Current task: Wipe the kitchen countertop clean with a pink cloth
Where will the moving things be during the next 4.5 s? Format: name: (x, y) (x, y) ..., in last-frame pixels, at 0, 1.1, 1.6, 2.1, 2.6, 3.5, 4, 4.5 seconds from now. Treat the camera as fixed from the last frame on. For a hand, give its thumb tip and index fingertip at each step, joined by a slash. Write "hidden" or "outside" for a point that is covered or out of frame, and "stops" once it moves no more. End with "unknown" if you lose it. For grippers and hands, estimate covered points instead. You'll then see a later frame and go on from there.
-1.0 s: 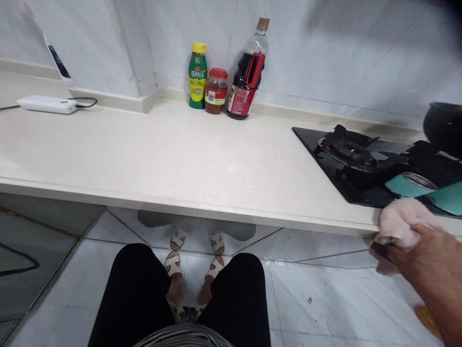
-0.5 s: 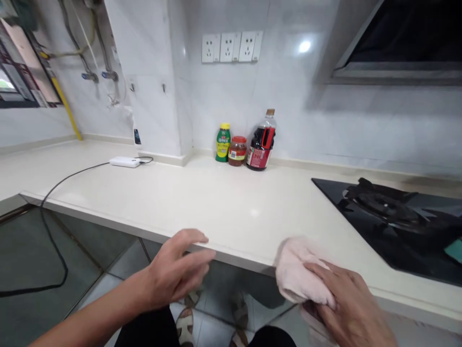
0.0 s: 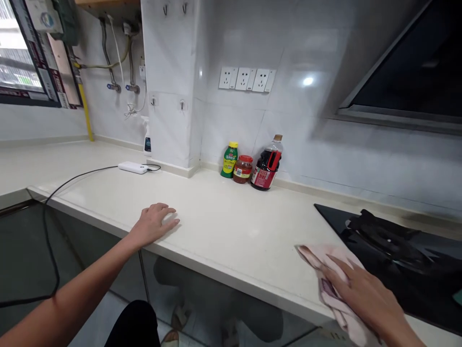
pink cloth: (338, 287) hidden hidden (314, 241) (251, 209) (147, 219) (263, 212) hidden
left hand: (174, 220)/(173, 213) (173, 220)/(171, 215) (172, 222)/(171, 215) (172, 221)/(171, 215) (171, 221)/(172, 212) (160, 214)/(160, 200) (165, 218)/(166, 213) (168, 215)/(169, 211)

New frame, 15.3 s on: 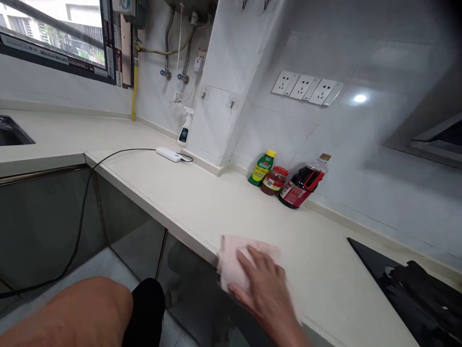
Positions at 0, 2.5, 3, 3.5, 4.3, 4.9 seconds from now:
pink cloth: (245, 268) hidden (347, 262) (280, 223) (222, 191) (213, 197)

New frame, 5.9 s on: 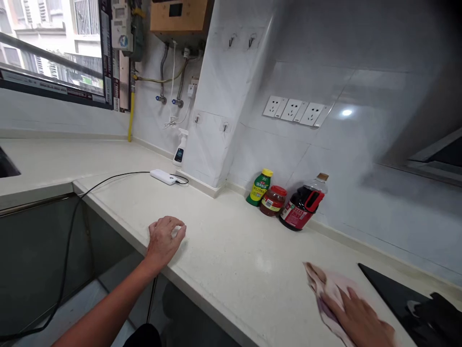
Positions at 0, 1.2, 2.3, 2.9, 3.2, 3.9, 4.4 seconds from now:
pink cloth: (338, 301) (167, 257) (158, 255) outside outside (369, 315) outside
left hand: (182, 228)/(184, 229) (131, 254)/(139, 243) outside outside (230, 304)/(238, 301) (254, 290)/(253, 278) (256, 293)/(252, 278)
right hand: (312, 297)/(316, 285) (142, 272)/(148, 242) (144, 266)/(137, 240) unknown

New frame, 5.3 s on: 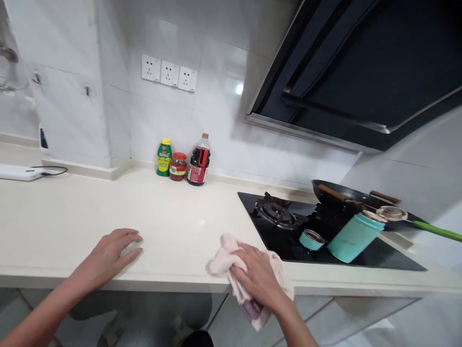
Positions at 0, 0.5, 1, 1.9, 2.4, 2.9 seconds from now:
pink cloth: (247, 275) (331, 284) (329, 283) (234, 303) (253, 303) (273, 304)
right hand: (235, 267)/(229, 257) (331, 282)/(331, 275) (311, 274)/(338, 266) (229, 309)/(241, 293) unknown

